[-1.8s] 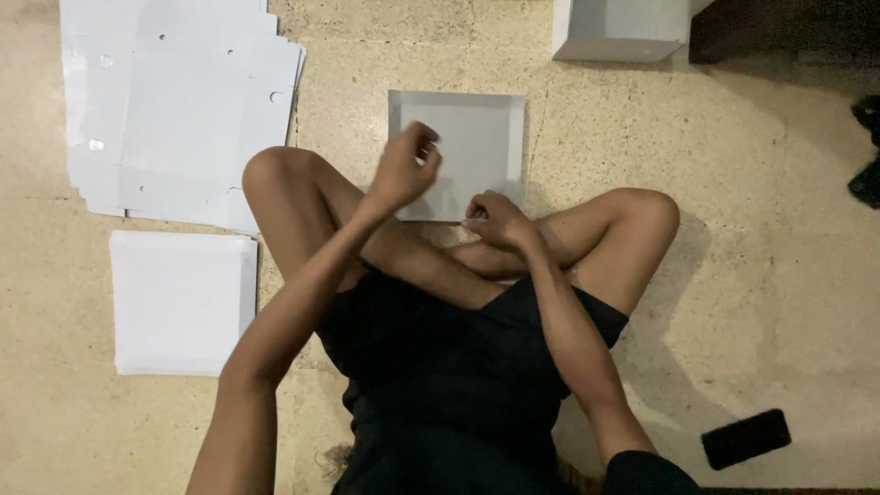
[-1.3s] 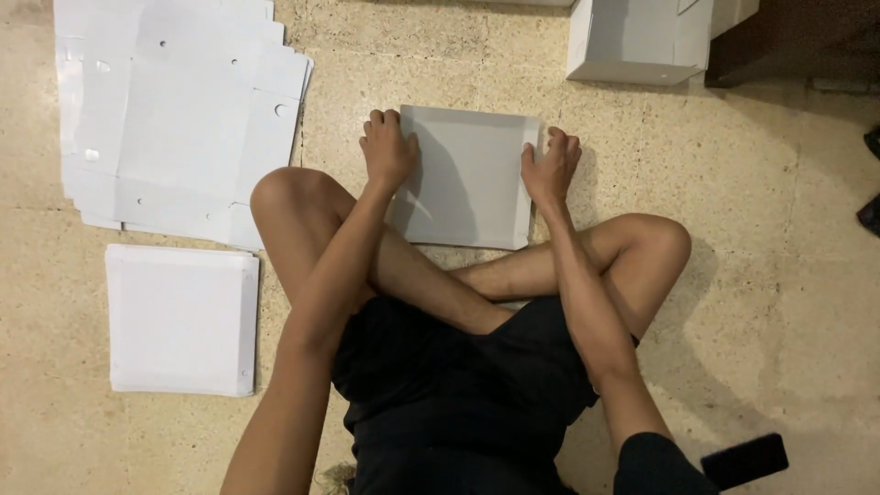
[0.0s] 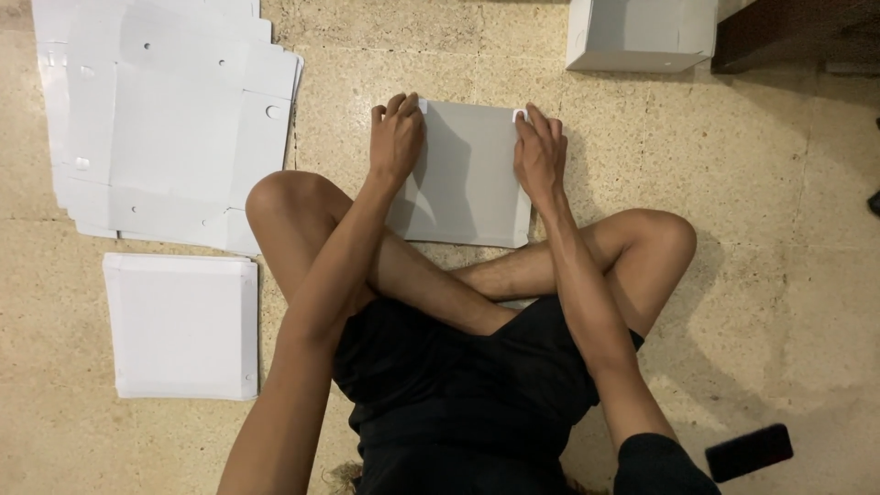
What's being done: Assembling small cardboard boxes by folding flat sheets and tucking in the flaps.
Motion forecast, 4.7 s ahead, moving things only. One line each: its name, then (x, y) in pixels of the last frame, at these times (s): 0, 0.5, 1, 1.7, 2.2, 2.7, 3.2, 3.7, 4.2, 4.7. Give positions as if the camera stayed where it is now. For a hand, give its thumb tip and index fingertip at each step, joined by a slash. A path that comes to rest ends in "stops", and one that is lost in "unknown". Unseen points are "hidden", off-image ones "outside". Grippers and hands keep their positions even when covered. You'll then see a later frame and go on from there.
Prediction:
square grey cardboard box lid: (465, 173) (468, 178) (467, 179) (464, 180) (466, 177) (467, 177) (465, 175) (462, 169) (467, 153) (479, 149)
left hand: (418, 122)/(419, 118) (415, 116)/(423, 108) (422, 119)/(424, 121) (416, 127)/(416, 130) (427, 129)/(424, 111) (424, 140)/(417, 123) (428, 147)/(439, 113) (433, 143)/(449, 112) (430, 129)/(429, 119) (430, 159)/(430, 160)
right hand: (521, 138)/(517, 119) (519, 126)/(517, 113) (517, 127)/(514, 122) (455, 147)/(463, 120) (431, 155)/(430, 111) (449, 136)/(472, 112) (472, 140)/(502, 117) (473, 136)/(499, 110) (453, 110)/(481, 72) (458, 116)/(490, 93)

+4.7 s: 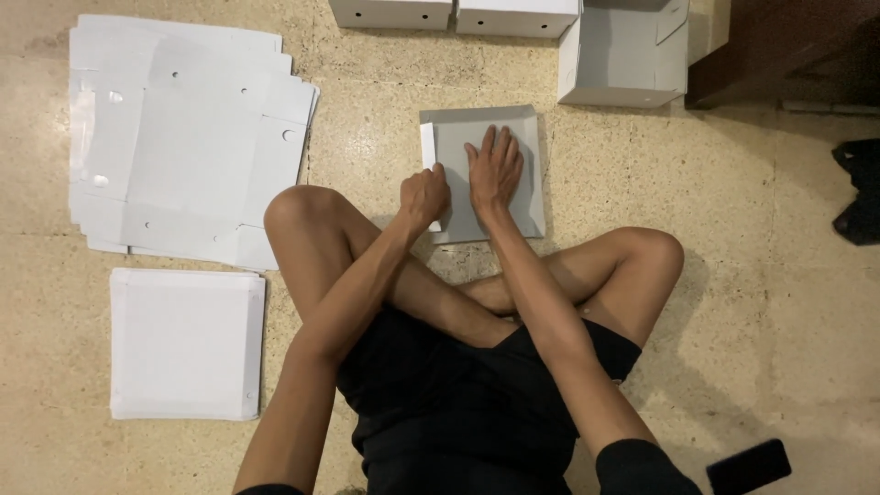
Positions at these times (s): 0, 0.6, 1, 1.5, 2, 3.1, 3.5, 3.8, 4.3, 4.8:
square grey cardboard box lid: (483, 175) (479, 192) (479, 192) (481, 194) (477, 197) stops
left hand: (437, 185)/(437, 185) (432, 141)/(429, 122) (427, 141)/(429, 124) (434, 133)/(434, 138) (425, 142)/(426, 147) (444, 175)/(454, 146) (412, 155)/(419, 141) (414, 145)/(416, 141) (425, 137)/(419, 138) (423, 142)/(426, 138)
right hand: (464, 145)/(493, 126) (480, 159)/(492, 148) (527, 141)/(525, 133) (524, 146)/(529, 134) (518, 149)/(515, 141) (464, 170)/(464, 142) (457, 170)/(455, 143) stops

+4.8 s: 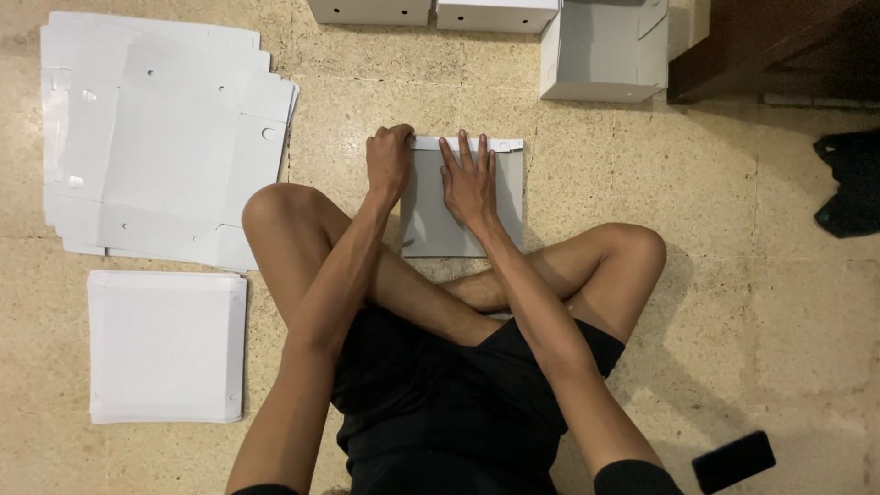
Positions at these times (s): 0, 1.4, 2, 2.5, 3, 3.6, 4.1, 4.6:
left hand: (409, 138)/(413, 135) (409, 145)/(417, 138) (415, 209)/(404, 217) (423, 160)/(414, 147) (421, 160)/(424, 151) (423, 151)/(429, 145) (428, 167)/(430, 166) (444, 175)/(451, 159)
right hand: (443, 167)/(441, 141) (439, 165)/(449, 133) (442, 191)/(442, 159) (513, 161)/(532, 144) (513, 154)/(515, 143) (516, 154)/(510, 143) (513, 171)/(508, 159) (476, 183)/(464, 160)

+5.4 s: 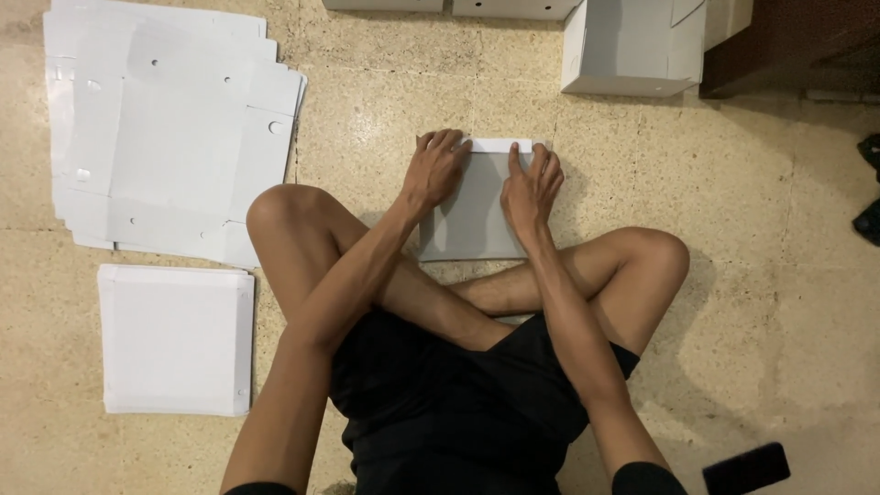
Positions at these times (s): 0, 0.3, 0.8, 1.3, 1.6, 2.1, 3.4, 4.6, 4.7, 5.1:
square grey cardboard box lid: (481, 199) (486, 193) (497, 179) (495, 184) (491, 186) (487, 195) (488, 201) (471, 185) (459, 182) (456, 164)
left hand: (453, 161)/(465, 145) (454, 156)/(451, 146) (447, 156)/(428, 144) (439, 128)/(435, 109) (440, 130)/(447, 110) (446, 138)/(449, 138) (443, 150)/(440, 132) (444, 127)/(449, 113) (441, 124)/(446, 109) (446, 136)/(447, 120)
right hand: (514, 176)/(511, 147) (502, 151)/(484, 121) (468, 153)/(469, 121) (549, 143)/(557, 127) (553, 148)/(554, 127) (543, 156)/(540, 147) (539, 172)/(549, 144) (535, 160)/(539, 158) (534, 170)/(537, 169) (525, 198)/(526, 205)

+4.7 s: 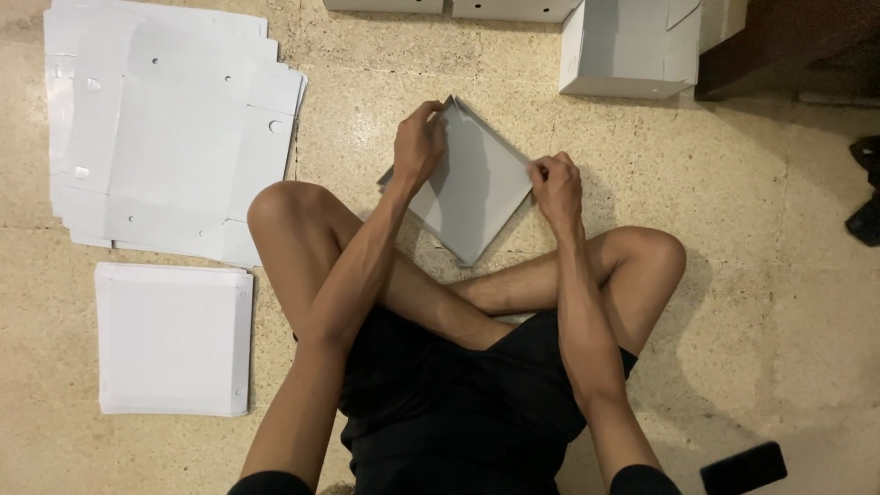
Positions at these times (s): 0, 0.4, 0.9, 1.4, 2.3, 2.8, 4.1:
square grey cardboard box lid: (458, 180) (455, 164) (450, 162) (450, 156) (446, 133) stops
left hand: (440, 122)/(444, 107) (445, 134)/(446, 119) (485, 231)/(488, 212) (485, 226)/(488, 218) (481, 205)/(488, 200) stops
right hand: (531, 168)/(535, 167) (523, 196)/(524, 203) (503, 213)/(507, 221) (502, 208)/(507, 217) (499, 198)/(494, 202) (496, 198)/(492, 200) (495, 203)/(489, 207)

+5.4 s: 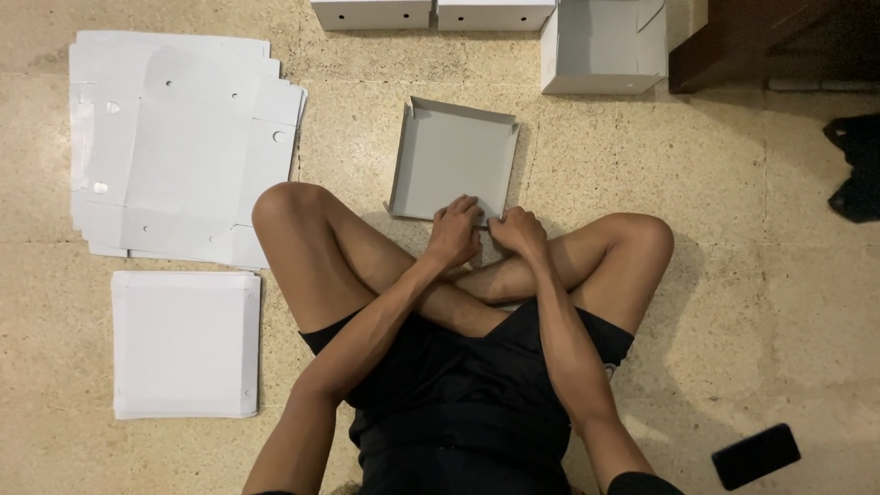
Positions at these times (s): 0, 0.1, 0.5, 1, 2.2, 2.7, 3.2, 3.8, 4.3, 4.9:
square grey cardboard box lid: (452, 162) (453, 163) (452, 161) (451, 164) (445, 196) (444, 194) (442, 192) (439, 200) stops
left hand: (472, 232)/(480, 214) (473, 233)/(480, 214) (472, 232)/(478, 213) (471, 234)/(477, 214) (470, 238)/(473, 229) (480, 179)/(481, 175) (495, 158)/(486, 163) (491, 165)/(491, 166) (484, 174)/(491, 169) (487, 177)/(493, 172)
right hand: (495, 222)/(503, 237) (493, 222)/(505, 234) (490, 220)/(500, 232) (491, 221)/(500, 235) (486, 237)/(505, 254) (513, 171)/(509, 182) (506, 160)/(500, 170) (505, 167)/(496, 174) stops

